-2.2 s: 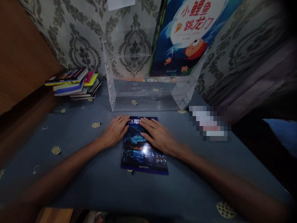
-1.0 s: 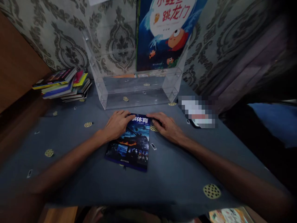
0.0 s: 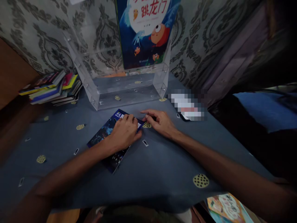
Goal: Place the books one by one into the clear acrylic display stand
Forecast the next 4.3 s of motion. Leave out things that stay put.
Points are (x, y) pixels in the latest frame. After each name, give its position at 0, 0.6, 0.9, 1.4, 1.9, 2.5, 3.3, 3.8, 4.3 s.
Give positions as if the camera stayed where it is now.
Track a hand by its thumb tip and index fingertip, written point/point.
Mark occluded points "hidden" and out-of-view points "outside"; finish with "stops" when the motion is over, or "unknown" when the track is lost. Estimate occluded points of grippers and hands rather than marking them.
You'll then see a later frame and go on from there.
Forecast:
dark blue book with tank cover: (116, 136) (116, 136) (116, 136) (120, 129) (123, 127) stops
left hand: (140, 129)/(135, 124) (140, 128)/(135, 124) (139, 127)/(135, 121) (128, 117)/(128, 113) (130, 124)/(133, 118) (140, 149)/(140, 136) (139, 147)/(139, 138) (130, 150)/(136, 143) (114, 147)/(117, 143)
right hand: (145, 116)/(138, 113) (145, 116)/(138, 112) (142, 120)/(134, 117) (137, 113)/(129, 110) (136, 113)/(129, 109) (139, 123)/(130, 121) (137, 146)/(128, 128) (137, 148)/(126, 130) (138, 149)/(127, 128)

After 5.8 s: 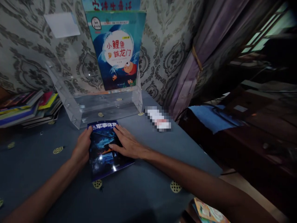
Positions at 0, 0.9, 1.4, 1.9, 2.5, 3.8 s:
dark blue book with tank cover: (108, 148) (110, 128) (110, 131) (109, 127) (106, 125) (124, 72)
left hand: (93, 127)/(97, 128) (88, 116)/(93, 128) (106, 131)/(106, 122) (104, 138)/(111, 125) (97, 141)/(102, 141) (109, 77)/(111, 81)
right hand: (107, 147)/(112, 127) (126, 123)/(127, 106) (122, 133)/(124, 116) (121, 131)/(121, 119) (124, 129)/(119, 117) (135, 79)/(133, 75)

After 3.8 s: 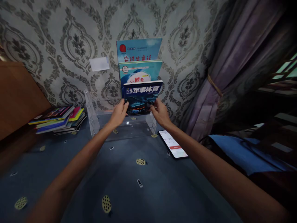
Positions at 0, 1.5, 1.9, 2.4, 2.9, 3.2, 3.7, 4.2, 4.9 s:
dark blue book with tank cover: (142, 98) (141, 106) stops
black book with pink trim: (52, 114) (52, 114) (52, 114) (52, 114) (52, 114) (52, 114) (50, 117) (56, 137) (110, 179)
left hand: (129, 102)/(129, 104) (127, 105)/(127, 113) (127, 106)/(127, 114) (127, 109)/(126, 113) (89, 125)/(93, 123) (75, 112)/(77, 110) (66, 120)/(60, 118) (46, 160)/(59, 148) (92, 221)/(109, 209)
right hand: (151, 105)/(149, 101) (155, 102)/(152, 102) (156, 104)/(152, 102) (157, 110)/(154, 107) (146, 135)/(144, 132) (141, 146)/(139, 142) (140, 148)/(138, 145) (140, 150)/(137, 148) (137, 155)/(132, 153)

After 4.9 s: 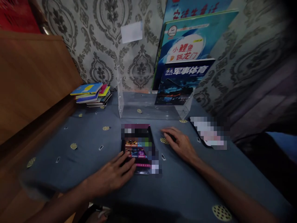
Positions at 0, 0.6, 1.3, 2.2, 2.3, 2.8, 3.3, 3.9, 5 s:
black book with pink trim: (138, 147) (152, 141) (151, 140) (138, 137) (138, 137) (139, 136) (138, 136) (139, 134) (142, 142)
left hand: (122, 171)/(136, 168) (136, 127)/(139, 127) (136, 127)/(140, 126) (154, 144)/(149, 140) (154, 144)/(148, 141) (154, 142)/(149, 141) (154, 142)/(148, 142) (153, 140)/(149, 139) (137, 125)/(133, 126)
right hand: (165, 134)/(159, 132) (140, 136)/(135, 129) (157, 133)/(156, 125) (166, 137)/(157, 133) (166, 136)/(158, 132) (168, 136)/(160, 129) (169, 136)/(161, 128) (163, 141)/(155, 137) (159, 135)/(153, 132)

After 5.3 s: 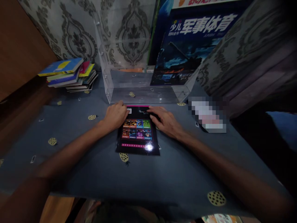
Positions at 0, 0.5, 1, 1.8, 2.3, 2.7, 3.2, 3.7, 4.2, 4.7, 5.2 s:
left hand: (128, 110)/(124, 111) (146, 133)/(149, 133) (149, 139)/(154, 137) (155, 151)/(154, 144) (155, 146)/(151, 142) (155, 144)/(151, 141) (150, 149)/(153, 143) (135, 156)/(145, 147) (124, 156)/(129, 147) (122, 153)/(125, 147) (123, 151)/(124, 147)
right hand: (151, 116)/(145, 112) (157, 119)/(149, 115) (159, 128)/(151, 125) (160, 129)/(150, 127) (161, 131)/(152, 128) (161, 132)/(153, 131) (162, 139)/(153, 137) (164, 154)/(153, 149) (153, 158)/(142, 152) (133, 169)/(125, 146) (149, 166)/(142, 144)

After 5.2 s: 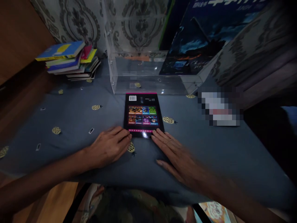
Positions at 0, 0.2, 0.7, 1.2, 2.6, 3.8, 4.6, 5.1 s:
left hand: (130, 142)/(131, 138) (129, 135)/(133, 129) (130, 107)/(132, 101) (128, 104)/(132, 97) (129, 104)/(132, 98) (127, 154)/(142, 137) (146, 159)/(163, 140) (165, 142)/(173, 126)
right hand: (156, 158)/(151, 136) (157, 158)/(150, 137) (157, 159)/(150, 138) (131, 118)/(126, 109) (152, 134)/(149, 115) (152, 137)/(149, 117) (174, 132)/(166, 114) (180, 128)/(177, 108)

